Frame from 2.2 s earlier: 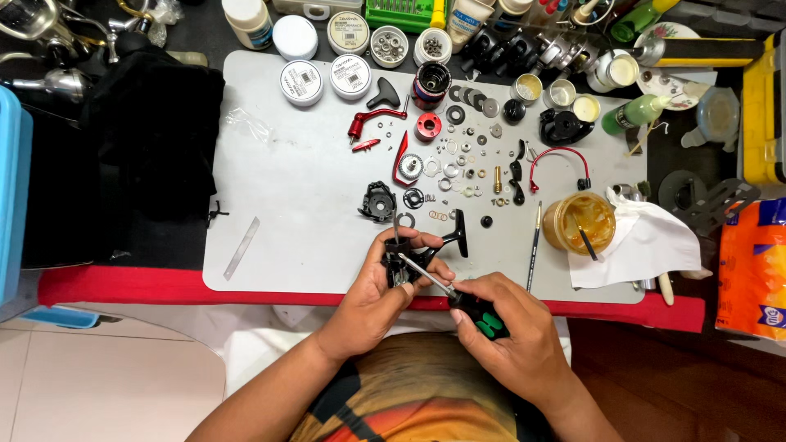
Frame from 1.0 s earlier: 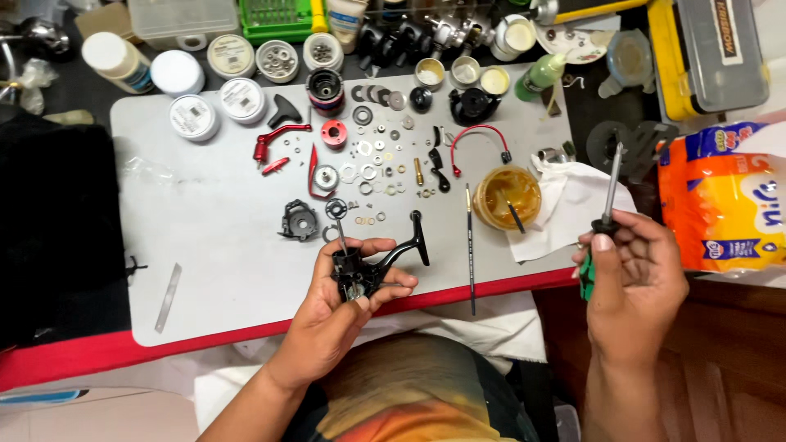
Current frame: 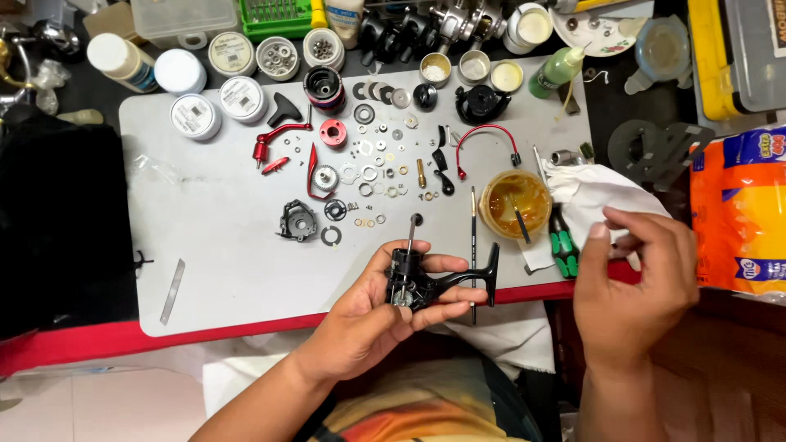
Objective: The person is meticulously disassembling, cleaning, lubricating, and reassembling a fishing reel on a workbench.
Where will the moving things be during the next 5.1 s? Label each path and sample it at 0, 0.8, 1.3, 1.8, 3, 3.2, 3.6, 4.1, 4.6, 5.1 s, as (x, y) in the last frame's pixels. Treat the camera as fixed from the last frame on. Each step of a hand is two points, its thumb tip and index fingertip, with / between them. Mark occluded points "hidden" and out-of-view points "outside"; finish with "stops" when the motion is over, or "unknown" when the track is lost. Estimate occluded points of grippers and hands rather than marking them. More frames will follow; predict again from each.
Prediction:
black fishing reel body: (413, 282) (361, 318) (373, 234) (357, 208) (363, 206) (369, 206) (368, 206) (372, 200) stops
short black grease brush: (519, 221) (519, 221) (519, 221) (519, 221) (519, 221) (519, 221) (519, 221) (545, 218) (539, 221) (553, 215)
left hand: (413, 303)/(425, 256) (362, 341)/(371, 293) (359, 263)/(382, 203) (307, 203)/(369, 182) (332, 197)/(361, 191) (338, 199)/(359, 182) (340, 204)/(372, 193) (347, 200)/(367, 185) stops
right hand: (610, 224)/(610, 212) (417, 332)/(412, 309) (451, 234)/(453, 219) (432, 209)/(432, 193) (477, 231)/(496, 199) (490, 271)/(501, 252) (528, 258)/(544, 229) (554, 226)/(553, 213) (551, 227)/(547, 214) (568, 221)/(567, 212)

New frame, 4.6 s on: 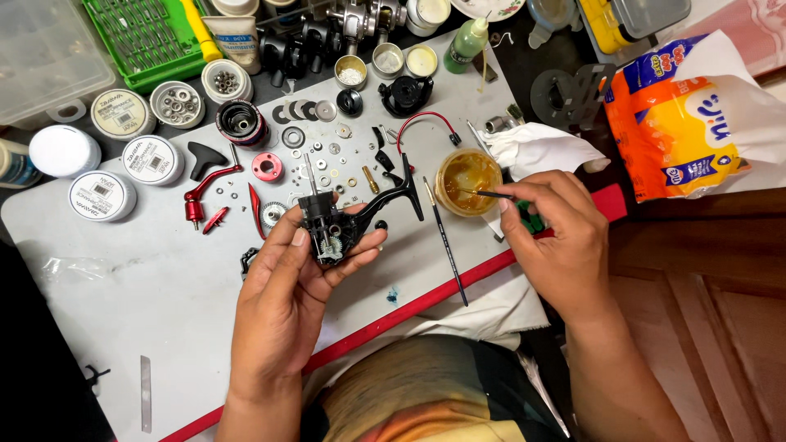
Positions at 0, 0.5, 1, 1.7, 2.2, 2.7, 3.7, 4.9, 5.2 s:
black fishing reel body: (330, 228) (331, 231) (331, 230) (343, 231) (350, 233) (357, 237) (365, 237) (362, 240) (347, 232)
short black grease brush: (491, 194) (501, 185) (524, 183) (410, 254) (405, 262) (410, 267) (403, 270) (417, 265) (521, 215)
left hand: (305, 237)/(329, 209) (304, 238)/(324, 213) (306, 235)/(328, 190) (349, 255)/(340, 193) (357, 261)/(351, 195) (362, 264)/(360, 201) (370, 270)/(356, 199) (365, 269)/(361, 199) (351, 262)/(337, 189)
right hand: (505, 199)/(498, 188) (518, 189)/(515, 180) (557, 175)/(554, 187) (429, 271)/(430, 255) (422, 274)/(426, 262) (420, 285)/(428, 272) (415, 291)/(424, 276) (431, 285)/(440, 268) (545, 222)/(563, 215)

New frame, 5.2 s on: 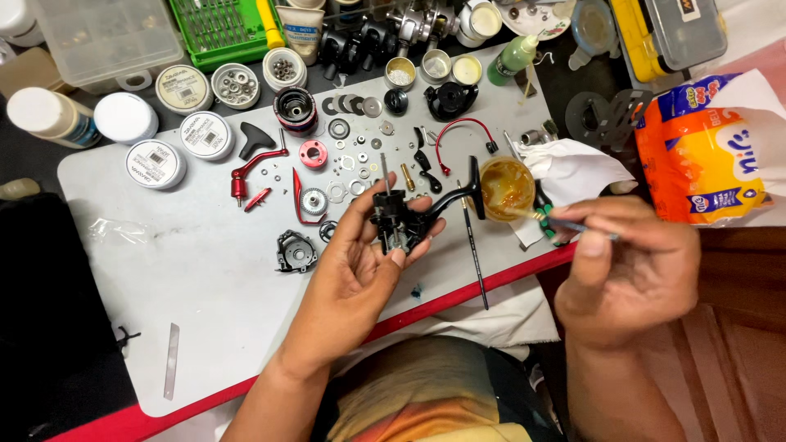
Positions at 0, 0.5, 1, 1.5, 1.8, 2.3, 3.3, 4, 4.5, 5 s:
black fishing reel body: (397, 222) (397, 220) (397, 221) (400, 222) (403, 222) (413, 227) (414, 231) (409, 230) (407, 229) (363, 208)
short black grease brush: (562, 223) (523, 182) (520, 183) (524, 189) (560, 185) (514, 232) (437, 269) (445, 274) (476, 266) (527, 194)
left hand: (398, 250)/(391, 180) (400, 247)/(383, 178) (401, 248)/(384, 182) (401, 247)/(388, 181) (403, 249)/(390, 180) (416, 258)/(405, 183) (417, 265)/(412, 185) (410, 259)/(408, 185) (412, 254)/(406, 185) (373, 230)/(345, 165)
right hand: (595, 229)/(610, 225) (531, 186)/(529, 180) (527, 185)/(526, 181) (529, 190)/(532, 191) (591, 178)/(597, 191) (553, 222)/(555, 226) (447, 287)/(449, 274) (467, 293)/(471, 282) (490, 283)/(501, 271) (543, 202)/(543, 201)

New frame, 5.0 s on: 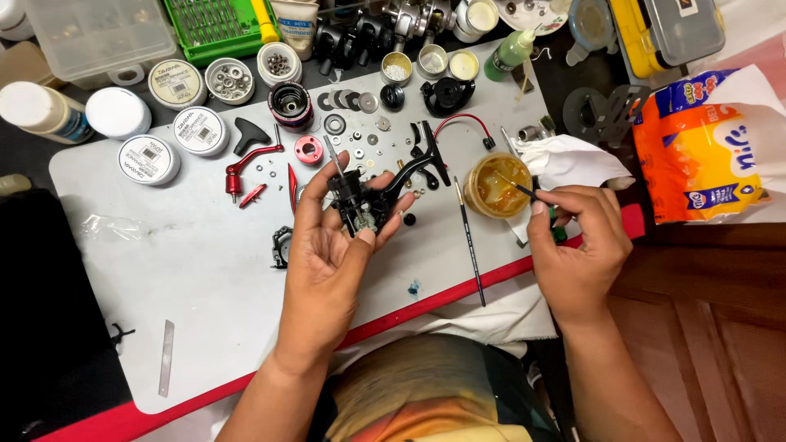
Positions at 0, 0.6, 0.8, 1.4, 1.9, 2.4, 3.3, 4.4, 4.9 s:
black fishing reel body: (360, 204) (338, 201) (343, 203) (343, 203) (305, 220) (316, 315) (301, 320) stops
long thin black paintbrush: (470, 244) (470, 244) (470, 244) (470, 244) (470, 244) (470, 244) (470, 244) (470, 244) (484, 290)
brass pinion gear: (405, 175) (405, 175) (405, 175) (405, 175) (405, 175) (405, 175) (395, 199) (399, 336) (398, 328)
left hand: (369, 226)/(342, 161) (349, 224)/(317, 161) (351, 226)/(325, 164) (351, 224)/(322, 164) (311, 240)/(270, 177) (313, 335)/(298, 289) (293, 353)/(274, 295) (382, 341)/(383, 332) (393, 341)/(385, 328)
right hand: (542, 198)/(541, 197) (483, 249)/(489, 243) (435, 263)/(436, 258) (426, 264)/(417, 252) (422, 259)/(417, 254) (421, 206)/(422, 192) (408, 213)/(413, 214) (495, 316)/(495, 280) (483, 292)/(470, 275)

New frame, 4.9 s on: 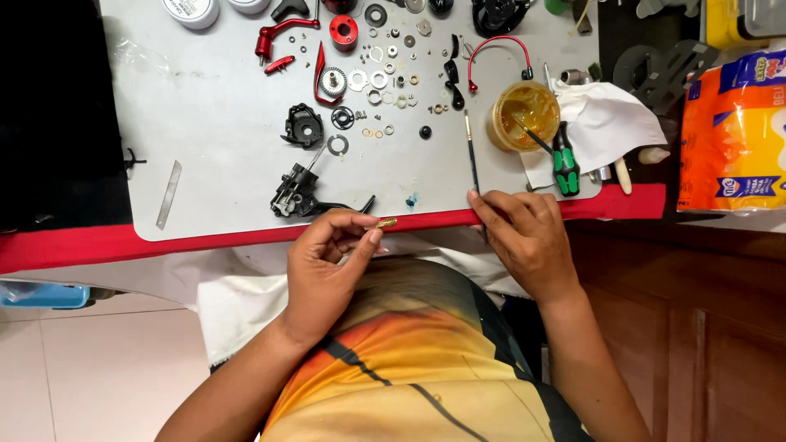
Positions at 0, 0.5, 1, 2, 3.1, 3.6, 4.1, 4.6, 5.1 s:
long thin black paintbrush: (475, 176) (498, 242) (500, 231) (490, 235) (484, 220) (492, 233) (487, 253) stops
left hand: (378, 234)/(373, 220) (386, 236)/(383, 226) (377, 236)/(375, 228) (365, 231)/(360, 223) (379, 229)/(373, 221) (389, 236)/(387, 233) (382, 239)/(387, 236) (378, 240)/(391, 236) (388, 241)/(384, 235)
right hand: (477, 219)/(470, 197) (529, 262)/(512, 250) (529, 282)/(501, 259) (517, 250)/(495, 239) (513, 223)/(487, 224) (547, 238)/(511, 239) (521, 277)/(503, 265) (519, 267)/(494, 260) (520, 274)/(503, 261)

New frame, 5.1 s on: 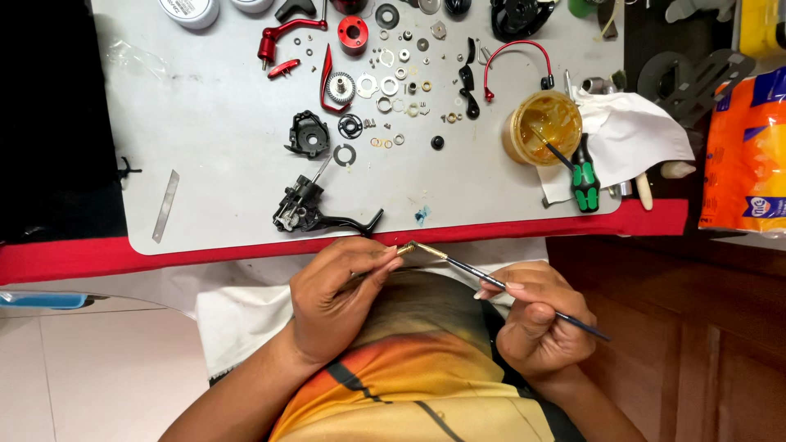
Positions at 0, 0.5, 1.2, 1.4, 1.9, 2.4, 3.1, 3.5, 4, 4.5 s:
long thin black paintbrush: (507, 289) (505, 296) (511, 289) (498, 270) (503, 266) (501, 289) (500, 299) (496, 304) (492, 307) (477, 308)
left hand: (397, 264)/(393, 258) (393, 267)/(396, 262) (390, 260)/(382, 261) (389, 257)/(382, 254) (387, 254)/(381, 255) (400, 263)/(392, 266) (398, 267)/(398, 265) (396, 267)/(396, 265) (396, 262)/(383, 265) (391, 254)/(378, 268)
right hand: (539, 306)/(519, 289) (530, 315)/(507, 293) (532, 301)/(511, 283) (513, 279)/(499, 266) (522, 272)/(501, 263) (528, 307)/(508, 289) (524, 318)/(506, 297) (515, 320)/(498, 300) (513, 322)/(495, 302) (494, 330)/(484, 308)

